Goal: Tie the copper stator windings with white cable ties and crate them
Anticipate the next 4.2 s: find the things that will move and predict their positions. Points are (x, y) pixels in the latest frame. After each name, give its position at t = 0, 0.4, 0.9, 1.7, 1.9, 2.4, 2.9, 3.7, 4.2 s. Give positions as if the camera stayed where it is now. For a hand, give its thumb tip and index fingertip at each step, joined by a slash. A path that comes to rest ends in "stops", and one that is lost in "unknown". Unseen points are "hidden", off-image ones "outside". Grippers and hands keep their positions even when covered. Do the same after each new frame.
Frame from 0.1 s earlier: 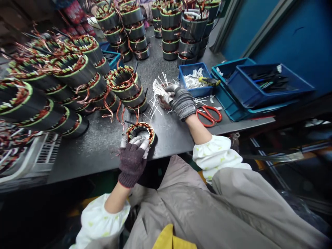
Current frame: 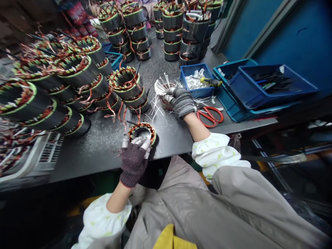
white cable tie: hidden (170, 96) (161, 149) (147, 138) (146, 137) (146, 136) (152, 144) (154, 140) (155, 143)
left hand: (147, 148)/(151, 141) (148, 147)/(150, 140) (149, 146)/(150, 141) (151, 146)/(153, 142) (150, 146)/(151, 141) (148, 141)/(142, 130) (148, 144)/(149, 140) (154, 146)/(153, 138) (152, 146)/(152, 139)
right hand: (164, 97)/(164, 94) (179, 87)/(181, 87) (174, 164)/(170, 166) (159, 150)/(156, 149) (158, 149)/(155, 149) (156, 146)/(156, 145) (153, 144)/(157, 143) (151, 143)/(156, 144) (152, 144)/(160, 144)

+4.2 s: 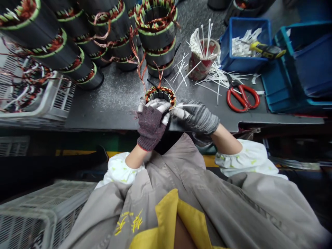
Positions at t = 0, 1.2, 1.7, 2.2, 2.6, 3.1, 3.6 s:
copper-wound stator: (160, 101) (172, 106) (166, 104) (164, 105) (161, 100) (163, 100) (165, 99)
white cable tie: (187, 76) hidden hidden (173, 67) (168, 63) (170, 62) (170, 60)
white cable tie: (172, 111) (203, 120) (201, 101) (199, 93) (194, 83) (193, 84) (197, 81)
white cable tie: hidden hidden hidden hidden hidden (200, 90) (169, 99)
left hand: (167, 114)/(168, 107) (161, 119)/(167, 114) (160, 119)/(167, 116) (167, 118)/(170, 112) (165, 114)/(169, 107) (165, 113)/(168, 107) (167, 112)/(168, 103)
right hand: (172, 109)/(177, 113) (176, 116)/(172, 115) (179, 108)/(175, 106) unknown

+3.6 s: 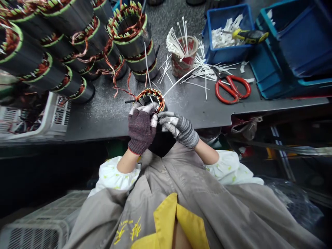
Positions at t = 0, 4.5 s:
red-handled scissors: (230, 86) (189, 116)
white cable tie: (153, 103) (162, 101)
left hand: (154, 115)/(155, 106) (153, 119)/(155, 118)
right hand: (166, 125)/(159, 126) (180, 123)/(186, 110)

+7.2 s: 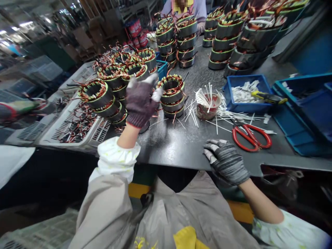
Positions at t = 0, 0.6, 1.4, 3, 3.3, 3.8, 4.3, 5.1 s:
copper-wound stator: (171, 86) (180, 134) hidden (181, 141) stops
white cable tie: hidden hidden hidden hidden (198, 164) (196, 163) (198, 160) (190, 151)
left hand: (160, 92)/(156, 80) (190, 147)/(181, 143) unknown
right hand: (206, 150)/(204, 147) (197, 161)/(187, 154) unknown

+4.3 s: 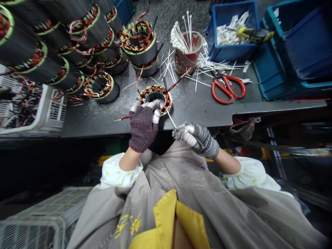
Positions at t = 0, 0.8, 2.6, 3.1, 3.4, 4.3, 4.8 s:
copper-wound stator: (155, 102) (154, 101) (165, 109) (158, 110) (153, 109) (152, 105) (154, 104)
white cable tie: (172, 120) (164, 112) (170, 119) (177, 84) (180, 85) (178, 73) (178, 73)
white cable tie: hidden hidden hidden hidden hidden (171, 112) (168, 122)
left hand: (157, 111)/(158, 103) (161, 113)/(163, 106) (160, 124)/(163, 117) (160, 122)/(162, 120) (155, 123)/(160, 119) (156, 117)/(160, 112) (157, 116)/(158, 112)
right hand: (181, 134)/(173, 140) (164, 112)/(168, 112) (173, 107)/(170, 101) (167, 112)/(165, 113) (168, 107)/(164, 107) (188, 133)/(182, 134) (177, 134)/(173, 138)

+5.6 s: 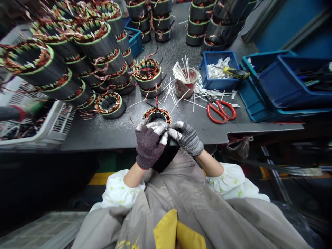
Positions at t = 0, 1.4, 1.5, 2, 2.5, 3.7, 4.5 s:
white cable tie: (179, 100) (179, 106) (180, 104) (157, 96) hidden (155, 90) (155, 86)
white cable tie: (168, 129) (183, 137) (171, 134) (178, 126) (176, 109) (175, 97) (176, 96)
white cable tie: hidden hidden hidden hidden hidden (183, 128) (170, 132)
left hand: (164, 133)/(167, 127) (168, 133)/(168, 128) (168, 135)/(168, 127) (157, 136)/(160, 127) (152, 137)/(159, 134) (156, 131)/(161, 124) (157, 131)/(161, 125)
right hand: (166, 130)/(168, 132) (180, 138)/(173, 138) (173, 137)/(174, 139) (178, 115)/(168, 117) (162, 125)/(159, 126) (196, 126)/(194, 126) (180, 151)/(174, 152)

